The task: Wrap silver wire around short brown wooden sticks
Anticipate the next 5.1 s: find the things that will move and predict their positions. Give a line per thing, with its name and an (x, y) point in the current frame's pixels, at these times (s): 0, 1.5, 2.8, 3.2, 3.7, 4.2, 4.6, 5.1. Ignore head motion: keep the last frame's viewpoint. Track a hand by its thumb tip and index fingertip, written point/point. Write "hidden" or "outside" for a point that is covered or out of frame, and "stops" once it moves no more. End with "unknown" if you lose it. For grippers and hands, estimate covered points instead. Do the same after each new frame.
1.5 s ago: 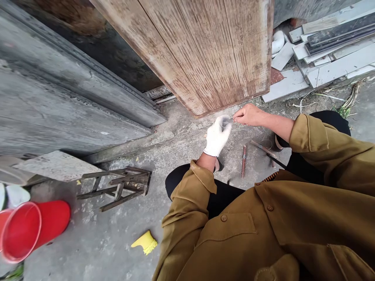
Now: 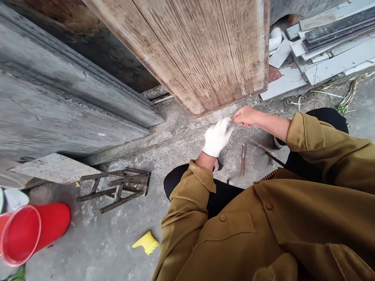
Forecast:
left hand: (230, 128)/(230, 121) (229, 125)/(229, 123) (228, 127)/(230, 127) (232, 129)/(232, 132) (232, 123)/(234, 127) (229, 123)/(230, 120) (230, 125)/(233, 125) unknown

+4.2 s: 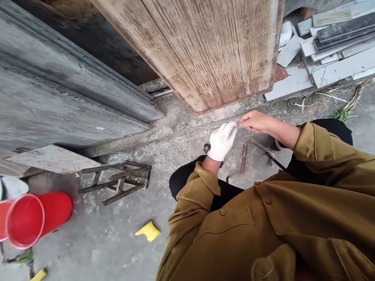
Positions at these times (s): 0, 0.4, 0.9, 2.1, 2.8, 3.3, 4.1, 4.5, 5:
right hand: (239, 127)/(241, 128) (240, 127)/(242, 129) (239, 128)/(241, 129) (246, 126)/(245, 129) (243, 129)/(244, 133) (249, 129)/(248, 131) (243, 128)/(240, 131) (243, 139)/(244, 138) (243, 130)/(243, 132)

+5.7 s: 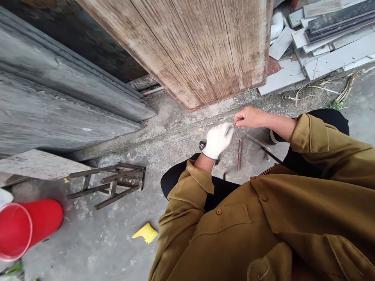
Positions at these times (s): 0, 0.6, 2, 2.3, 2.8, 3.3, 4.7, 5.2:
right hand: (236, 125)/(236, 127) (236, 131)/(239, 133) (232, 121)/(234, 124) (234, 130)/(238, 130) (234, 123)/(235, 126) (232, 123)/(232, 125) (234, 122)/(238, 128) (238, 139)/(240, 137)

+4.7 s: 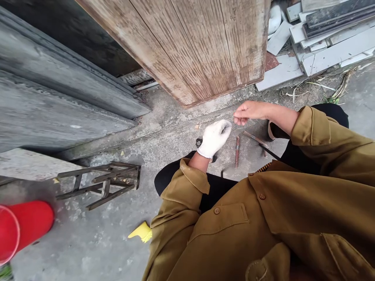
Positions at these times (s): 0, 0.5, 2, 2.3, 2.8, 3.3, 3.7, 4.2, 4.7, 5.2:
right hand: (231, 117)/(236, 124) (235, 135)/(238, 133) (239, 123)/(240, 128) (240, 125)/(244, 128) (239, 126)/(241, 128) (236, 127)/(239, 129) (232, 125)/(237, 129) stops

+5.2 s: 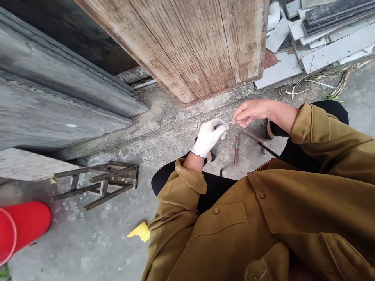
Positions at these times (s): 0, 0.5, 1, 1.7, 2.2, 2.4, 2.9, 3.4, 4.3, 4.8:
coil of thin silver wire: (223, 126) (224, 126) (227, 126) (226, 130) (226, 131) (227, 133) (224, 132) (221, 131) (224, 131) (213, 129)
left hand: (226, 128)/(228, 129) (228, 128)/(231, 129) (226, 127)/(227, 123) (228, 134)/(230, 134) (230, 133)/(231, 135) (230, 134)/(230, 136) (225, 137)/(227, 138) (222, 133)/(226, 133) (223, 132)/(225, 131) (215, 130)/(216, 132)
right hand: (233, 122)/(234, 124) (232, 127)/(233, 129) (236, 128)/(233, 130) (243, 129)/(241, 132) (235, 120)/(235, 126) (235, 122)/(232, 123) (239, 132)/(239, 137) (239, 122)/(235, 126) (236, 132)/(238, 132) (240, 111)/(237, 108)

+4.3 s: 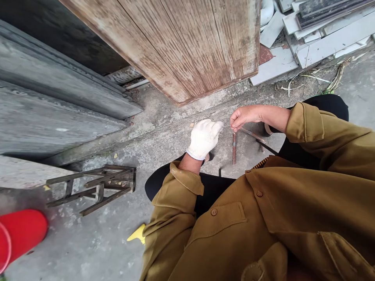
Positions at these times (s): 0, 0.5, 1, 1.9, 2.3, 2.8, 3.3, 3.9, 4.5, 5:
coil of thin silver wire: (219, 129) (208, 128) hidden hidden hidden (205, 97) (202, 93) (223, 103) (227, 103) (224, 111)
rusty knife with wire-wrapped wooden handle: (257, 138) (257, 138) (256, 135) (261, 135) (269, 115) (273, 140) hidden (254, 62) (300, 88) (270, 110)
left hand: (218, 130)/(221, 129) (211, 128)/(212, 131) (204, 152)/(207, 156) (212, 145)/(209, 140) (204, 138)/(200, 132) (209, 105)/(192, 72) (203, 96)/(210, 95) (226, 101)/(228, 108) (234, 99)/(230, 106) (229, 113)/(227, 118)
right hand: (232, 129)/(234, 130) (235, 108)/(233, 105) (246, 135)/(247, 133) (257, 133)/(256, 133) (261, 111)/(262, 108) (246, 102)/(247, 94) (218, 94)/(225, 104) (236, 70)/(236, 56) (260, 93)/(246, 91) (266, 111)/(260, 114)

